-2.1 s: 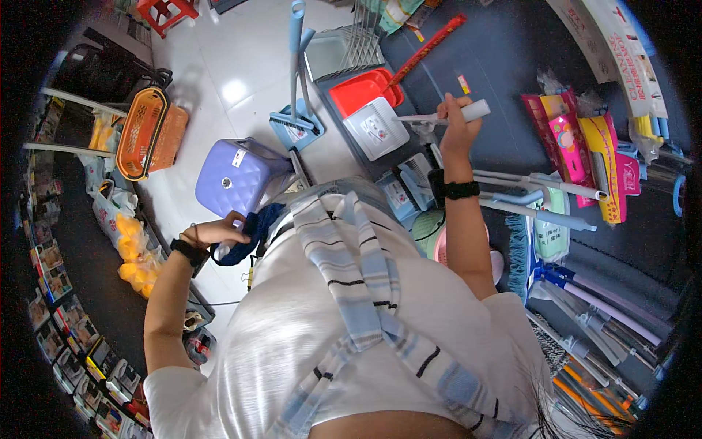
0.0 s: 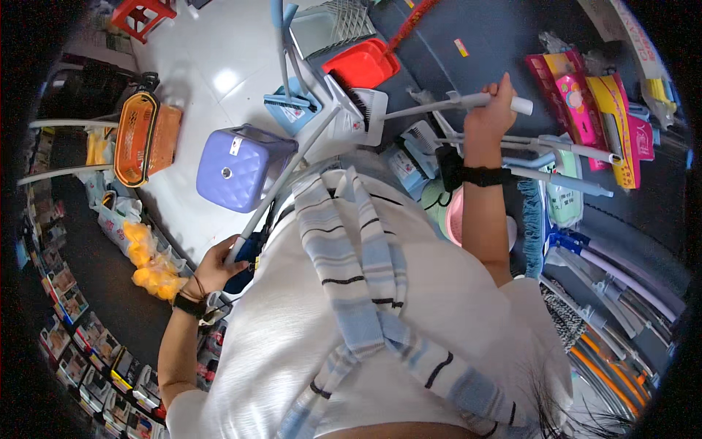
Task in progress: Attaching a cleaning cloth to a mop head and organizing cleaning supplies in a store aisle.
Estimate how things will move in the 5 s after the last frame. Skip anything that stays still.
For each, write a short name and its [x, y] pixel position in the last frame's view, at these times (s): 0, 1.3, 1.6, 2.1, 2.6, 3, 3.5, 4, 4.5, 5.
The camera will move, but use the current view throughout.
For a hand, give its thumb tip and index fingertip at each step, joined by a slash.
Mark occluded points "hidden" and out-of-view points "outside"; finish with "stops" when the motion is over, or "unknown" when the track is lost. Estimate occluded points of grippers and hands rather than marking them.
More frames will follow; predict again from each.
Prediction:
gray long-handled dustpan: [364, 117] [362, 122] [375, 115] [376, 101] [382, 102] [382, 103] [376, 104] [376, 116] [379, 107] [376, 109]
gray broom: [290, 171] [295, 161] [284, 155] [299, 147] [309, 148] [304, 145] [304, 145] [295, 151] [301, 148] [299, 147]
dark blue cleaning cloth: [246, 259] [247, 244] [221, 237] [253, 228] [235, 223] [226, 229] [228, 228] [212, 228] [219, 217] [220, 212]
left hand: [248, 266]/[248, 242] [249, 252]/[245, 221] [231, 248]/[227, 217] [250, 239]/[250, 208] [244, 240]/[252, 209] [243, 248]/[244, 216] [243, 245]/[245, 215] [224, 246]/[232, 213] [233, 235]/[241, 205] [234, 229]/[243, 199]
right hand: [506, 77]/[503, 87] [515, 91]/[511, 99] [517, 91]/[513, 102] [535, 88]/[530, 98] [527, 86]/[523, 92] [534, 87]/[529, 97] [538, 85]/[535, 94] stops

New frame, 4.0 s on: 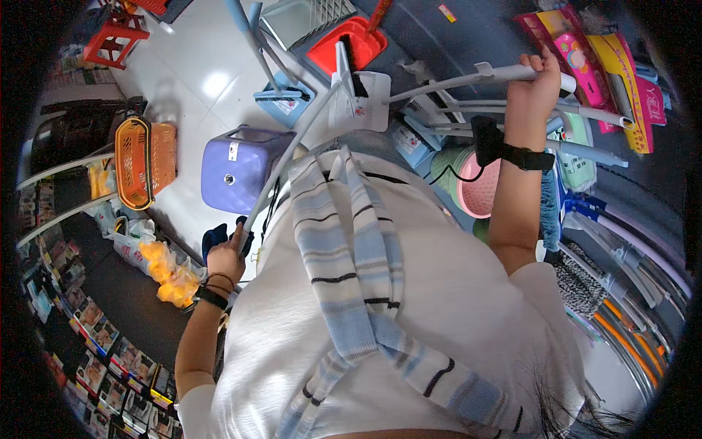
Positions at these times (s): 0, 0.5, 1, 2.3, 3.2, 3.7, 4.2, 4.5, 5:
gray long-handled dustpan: [365, 103] [367, 93] [365, 96] [379, 76] [423, 101] [450, 94] [441, 98] stops
gray broom: [292, 148] [297, 144] [295, 143] [268, 149] [337, 117] [423, 90] [488, 37] [516, 24] [525, 21]
dark blue cleaning cloth: [222, 239] [227, 228] [227, 223] [244, 251] [324, 152] [415, 110] [477, 60] [501, 49] [514, 51]
left hand: [236, 255]/[238, 222] [244, 243]/[246, 212] [243, 237]/[247, 206] [240, 251]/[240, 223] [345, 123]/[337, 114] [425, 87]/[423, 85] [497, 54]/[494, 50] [523, 48]/[520, 43] [534, 42]/[531, 37]
right hand: [546, 50]/[545, 61] [543, 49]/[543, 62] [540, 47]/[541, 57] [523, 27]/[522, 40] [450, 16]/[446, 21] [491, 22]/[481, 32] [469, 47]/[473, 31] [459, 59]/[479, 34] [450, 46]/[474, 35]

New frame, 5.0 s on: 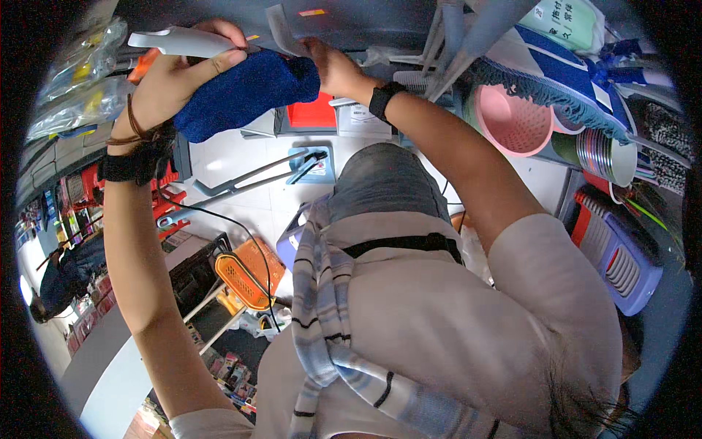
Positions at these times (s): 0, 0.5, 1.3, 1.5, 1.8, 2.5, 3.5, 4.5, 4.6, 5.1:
gray long-handled dustpan: [361, 116] [362, 114] [342, 91] [333, 97] [332, 103] [332, 122] stops
gray broom: [225, 46] [314, 62] [311, 38] [295, 37] [308, 24] [308, 8] stops
dark blue cleaning cloth: [248, 93] [248, 73] [286, 272] [299, 284] [295, 289] [347, 284] [369, 298] [377, 285] stops
left hand: [240, 55]/[241, 48] [277, 28]/outside [277, 258]/[272, 241] [287, 276]/[281, 262] [282, 286]/[277, 277] [337, 284]/[340, 280] [362, 291]/[372, 292] [367, 291]/[371, 288] stops
right hand: [303, 74]/[301, 40] [313, 71]/[309, 49] [306, 21]/outside [298, 24]/outside [315, 6]/outside outside [165, 200]/[142, 183] [194, 196]/[198, 176] [198, 176]/[197, 161] [211, 203]/[213, 191]

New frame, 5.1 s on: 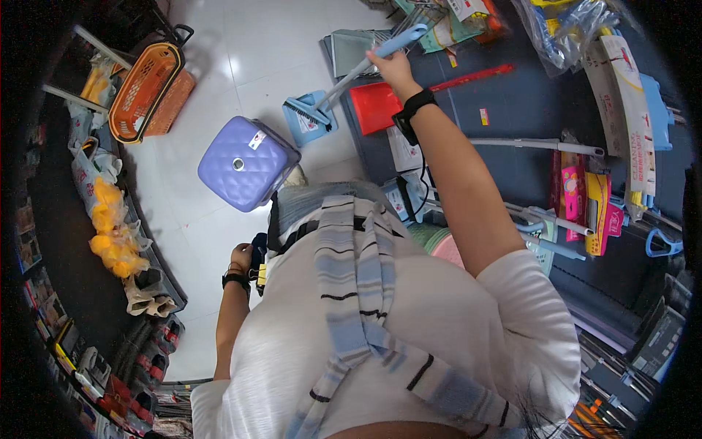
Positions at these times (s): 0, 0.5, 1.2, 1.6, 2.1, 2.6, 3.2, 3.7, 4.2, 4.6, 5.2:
dark blue cleaning cloth: [258, 251] [260, 181] [352, 140] [275, 134] [247, 162] stops
light blue broom and dustpan set: [328, 103] [339, 114] [370, 134] [350, 138] [348, 138] [340, 127] [326, 151] [359, 128] [382, 97] [413, 100] [401, 109]
left hand: [251, 245]/[252, 245] [260, 162]/[259, 162] [390, 122]/[385, 118] [287, 124]/[288, 117] [244, 161]/[243, 154] [386, 132]/[394, 103] [397, 156]/[378, 161] [344, 157]/[353, 151] [468, 139]/[462, 119] [481, 135]/[462, 144] [451, 130]/[441, 137]
right hand: [367, 51]/[371, 50] [387, 84]/[390, 85] [398, 141]/[402, 136] [414, 127]/[417, 121] [412, 122]/[415, 117] [391, 122]/[386, 109] [357, 144]/[354, 130] [417, 115]/[422, 102] [524, 115]/[542, 91] [563, 85]/[552, 47] [510, 77]/[522, 72]

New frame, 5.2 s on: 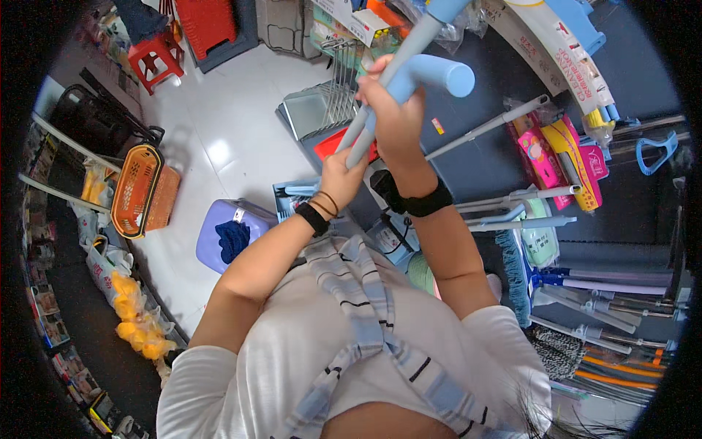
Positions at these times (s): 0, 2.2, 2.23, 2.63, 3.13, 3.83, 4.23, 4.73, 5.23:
light blue broom and dustpan set: [348, 151] [330, 172] [331, 170] [335, 171] [340, 174] [338, 189] [359, 188] [367, 183] [387, 178]
left hand: [365, 154]/[361, 164] [357, 162]/[353, 150] [356, 160]/[351, 151] [365, 153]/[354, 150] [371, 162]/[367, 155] [371, 159]/[366, 153] [387, 160]/[379, 152] [371, 158]/[367, 141] [239, 271]/[236, 271]
right hand: [359, 82]/[369, 70] [391, 94]/[385, 73] [388, 89]/[381, 70] [451, 69]/[401, 62] [459, 52]/[424, 61] [467, 72]/[435, 80] [484, 71]/[454, 53] [488, 96]/[476, 85] [481, 114]/[480, 121]

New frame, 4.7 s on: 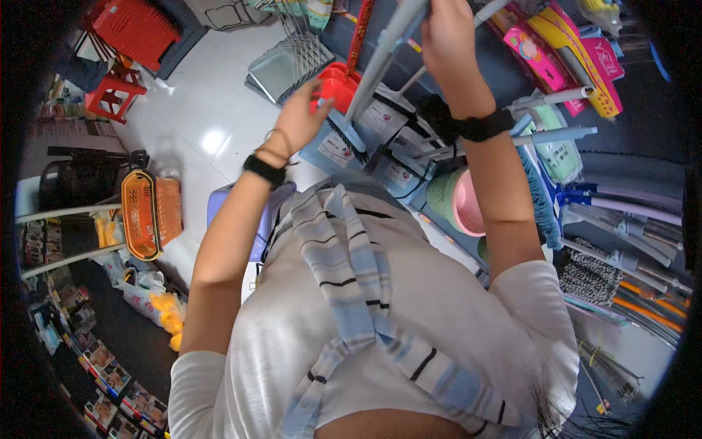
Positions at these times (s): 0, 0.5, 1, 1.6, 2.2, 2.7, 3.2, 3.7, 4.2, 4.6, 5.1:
gray broom: [417, 76] [417, 76] [417, 76] [417, 76] [460, 38] [459, 38] [460, 36] [457, 39] [450, 46] stops
light blue broom and dustpan set: [346, 126] [371, 114] [378, 113] [374, 117] stops
left hand: [328, 103]/[320, 86] [250, 254]/[248, 254] [277, 273]/[278, 271] [276, 259]/[277, 257] [280, 269]/[280, 266] [280, 267]/[280, 265] [277, 263]/[277, 260] [283, 268]/[282, 266] [289, 267]/[287, 265] [284, 262]/[285, 260] [273, 268]/[268, 264]
right hand: outside [446, 16]/[448, 25] [431, 29]/[433, 33] [454, 41]/[462, 39] [452, 27]/[475, 20] [458, 26]/[472, 19] [462, 20]/[478, 19] [464, 21]/[478, 15] [447, 47]/[467, 28] [420, 107]/[422, 99] [373, 174]/[374, 168]

